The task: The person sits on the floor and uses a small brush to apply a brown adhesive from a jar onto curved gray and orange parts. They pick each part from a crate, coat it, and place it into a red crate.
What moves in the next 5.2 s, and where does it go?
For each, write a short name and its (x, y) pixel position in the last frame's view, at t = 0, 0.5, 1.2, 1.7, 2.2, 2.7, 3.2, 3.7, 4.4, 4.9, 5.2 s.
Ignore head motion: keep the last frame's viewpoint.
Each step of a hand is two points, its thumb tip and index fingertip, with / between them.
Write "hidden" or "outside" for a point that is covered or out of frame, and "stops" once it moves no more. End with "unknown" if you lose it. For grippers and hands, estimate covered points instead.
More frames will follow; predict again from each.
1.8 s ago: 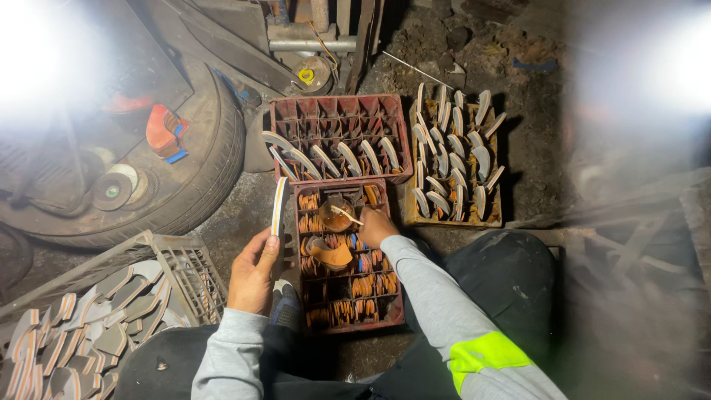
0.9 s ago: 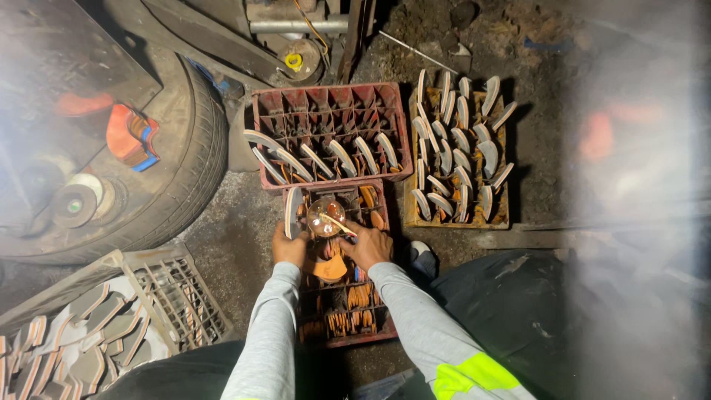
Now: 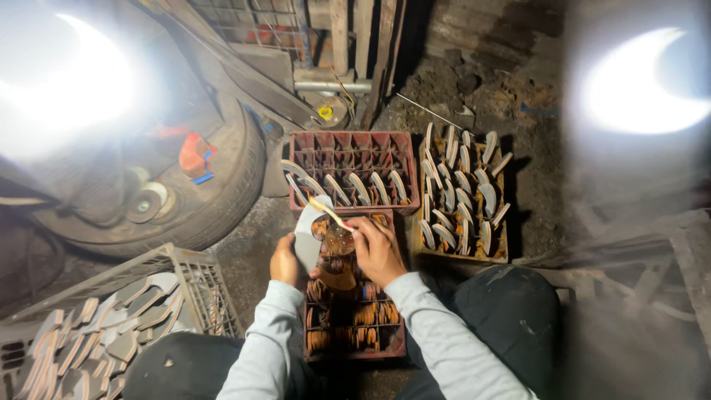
curved gray layered part: (307, 232) (300, 268) (278, 253) (287, 250) (287, 251) (287, 253) (288, 254) (296, 252) (300, 253) (288, 247) (287, 247)
cream and pink toothbrush: (342, 223) (335, 259) (356, 245) (359, 244) (362, 244) (371, 239) (371, 239) (352, 232) (357, 219) (346, 230) (355, 225)
left hand: (290, 235)/(314, 236) (279, 277)/(309, 278) (258, 263)/(286, 257) (267, 261)/(290, 262) (269, 263)/(294, 265) (272, 261)/(292, 260) (268, 261)/(290, 258) (276, 262)/(305, 255) (278, 263)/(307, 256) (269, 260)/(298, 249) (270, 258)/(299, 248)
right hand: (358, 233)/(353, 226) (354, 266)/(348, 261) (369, 258)/(363, 248) (368, 249)/(364, 244) (374, 249)/(370, 245) (383, 240)/(380, 243) (383, 248)/(379, 246) (363, 242)/(358, 236) (365, 236)/(361, 227) (360, 245)/(356, 237) (362, 239)/(358, 230)

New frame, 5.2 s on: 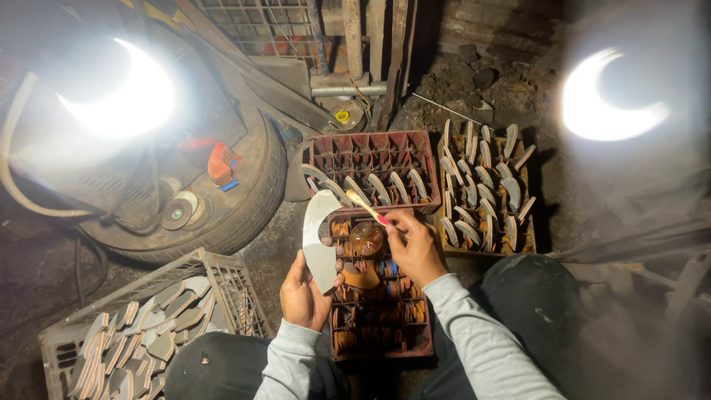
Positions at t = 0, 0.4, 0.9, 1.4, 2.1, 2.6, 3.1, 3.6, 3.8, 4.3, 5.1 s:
curved gray layered part: (314, 239) (320, 236) (330, 241) (330, 241) (309, 235) (321, 237) (315, 242) (334, 249) (336, 251) (339, 252) (342, 252)
cream and pink toothbrush: (378, 217) (379, 212) (372, 225) (390, 207) (383, 230) (379, 240) (388, 216) (374, 240) (371, 245) (372, 246) (380, 241)
left hand: (299, 250)/(325, 239) (299, 248)/(329, 239) (308, 247)/(337, 246) (309, 252)/(336, 249) (292, 249)/(315, 238) (309, 254)/(328, 241) (300, 253)/(323, 247) (312, 251)/(337, 253) (314, 252)/(340, 254) (318, 253)/(343, 254) (322, 253)/(347, 254)
right hand: (385, 230)/(381, 222) (391, 221)/(388, 213) (385, 230)/(378, 223) (397, 218)/(392, 210) (393, 235)/(388, 233) (393, 245)/(383, 234) (403, 221)/(400, 224) (387, 245)/(381, 237) (387, 246)/(380, 240) (390, 248)/(385, 241) (393, 245)/(388, 239)

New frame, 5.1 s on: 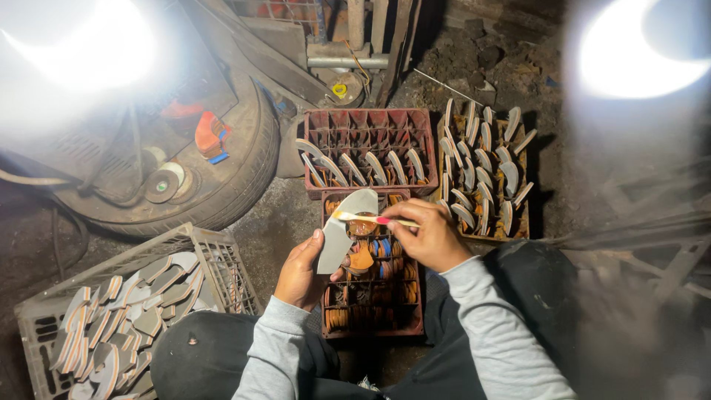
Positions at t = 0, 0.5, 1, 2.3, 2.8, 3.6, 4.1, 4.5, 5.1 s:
curved gray layered part: (337, 230) (332, 229) (335, 224) (307, 218) (300, 209) (310, 212) (323, 219) (331, 221) (342, 226)
cream and pink toothbrush: (377, 220) (382, 223) (398, 191) (374, 221) (380, 218) (391, 214) (392, 202) (393, 200) (384, 211)
left hand: (315, 231)/(342, 232) (311, 228)/(337, 232) (314, 234)/(339, 234) (304, 236)/(308, 212) (304, 242)/(294, 219) (288, 242)/(294, 226) (294, 242)/(303, 230) (299, 241)/(309, 229) (311, 234)/(318, 236)
right hand: (389, 224)/(384, 218) (394, 223)/(389, 217) (407, 205)/(402, 197) (388, 225)/(377, 217) (393, 221)/(391, 224) (400, 219)/(396, 218) (405, 213)/(397, 208) (404, 212)/(397, 207) (397, 212)/(393, 208)

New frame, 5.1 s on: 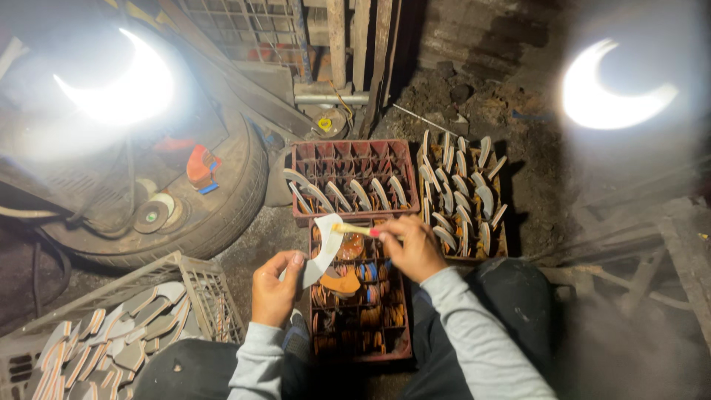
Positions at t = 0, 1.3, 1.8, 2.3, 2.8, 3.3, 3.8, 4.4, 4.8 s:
curved gray layered part: (329, 248) (341, 265) (335, 253) (336, 253) (343, 259) (340, 257) (301, 242) (313, 244) (310, 246)
cream and pink toothbrush: (369, 232) (372, 238) (369, 250) (387, 221) (374, 222) (371, 231) (370, 236) (364, 241) (374, 242)
left hand: (299, 257)/(305, 258) (314, 269)/(315, 270) (305, 261)/(309, 263) (303, 261)/(311, 265) (310, 266)/(312, 268) (312, 266)/(311, 265) (269, 253)/(282, 256) (280, 252)/(290, 253) (278, 252)/(288, 254)
right hand: (381, 233)/(377, 230) (387, 238)/(384, 232) (381, 249)/(378, 246) (396, 226)/(391, 220) (389, 229)/(384, 226) (384, 237)/(380, 233) (386, 243)/(382, 240) (378, 245)/(369, 239) (386, 247)/(382, 243)

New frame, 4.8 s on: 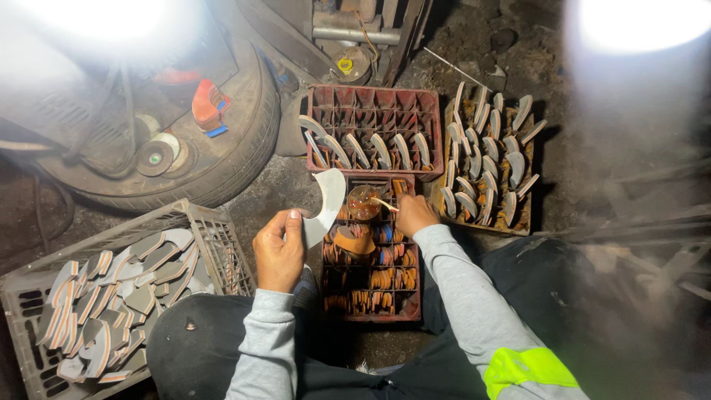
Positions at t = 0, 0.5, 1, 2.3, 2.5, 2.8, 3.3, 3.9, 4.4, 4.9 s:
curved gray layered part: (330, 207) (328, 208) (326, 206) (339, 210) (342, 209) (343, 209) (343, 209) (344, 207) (361, 218) (338, 205)
cream and pink toothbrush: (390, 207) (396, 223) (413, 214) (379, 224) (377, 213) (377, 214) (386, 229) (375, 215) (407, 180) (377, 216)
left hand: (296, 211)/(304, 213) (293, 214)/(300, 216) (291, 211)/(299, 209) (303, 213)/(316, 219) (305, 210)/(317, 218) (306, 211)/(315, 217) (306, 209)/(316, 214) (308, 209)/(317, 212) (320, 217)/(327, 219) (301, 210)/(314, 213)
right hand: (403, 213)/(398, 208) (410, 229)/(407, 225) (440, 224)/(431, 219) (398, 227)/(393, 219) (400, 223)/(393, 216) (400, 224)/(393, 217) (405, 231)/(398, 222) (398, 224)/(392, 216) (418, 191)/(413, 180) (397, 221)/(390, 214)

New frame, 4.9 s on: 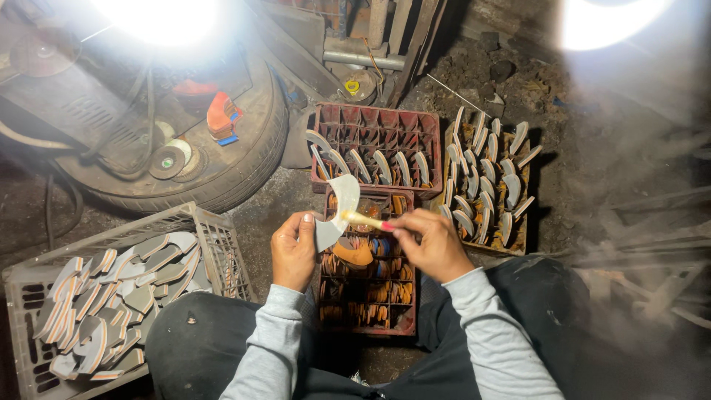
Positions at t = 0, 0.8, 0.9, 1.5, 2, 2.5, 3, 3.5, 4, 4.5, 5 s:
curved gray layered part: (344, 212) (342, 210) (342, 211) (349, 217) (357, 225) (368, 246) (376, 229) (383, 218) (363, 124) (352, 146) (352, 159)
cream and pink toothbrush: (381, 224) (373, 230) (376, 231) (384, 230) (397, 230) (404, 229) (416, 210) (402, 216) (371, 125) (359, 143) (360, 141)
left hand: (310, 214)/(322, 219) (307, 212)/(321, 218) (308, 213)/(320, 218) (314, 219)/(326, 223) (322, 223)/(332, 228) (335, 240)/(341, 243) (362, 249)/(370, 229) (370, 257)/(359, 237) (383, 303)/(377, 280) (381, 308)/(375, 290) (379, 314)/(371, 298)
right hand: (400, 229)/(394, 223) (394, 238)/(386, 230) (395, 238)/(389, 229) (406, 233)/(398, 225) (415, 230)/(410, 222) (423, 230)/(417, 224) (404, 237)/(399, 229) (389, 239)/(392, 237) (366, 143)/(371, 137) (362, 156)/(365, 152) (369, 160)/(364, 153)

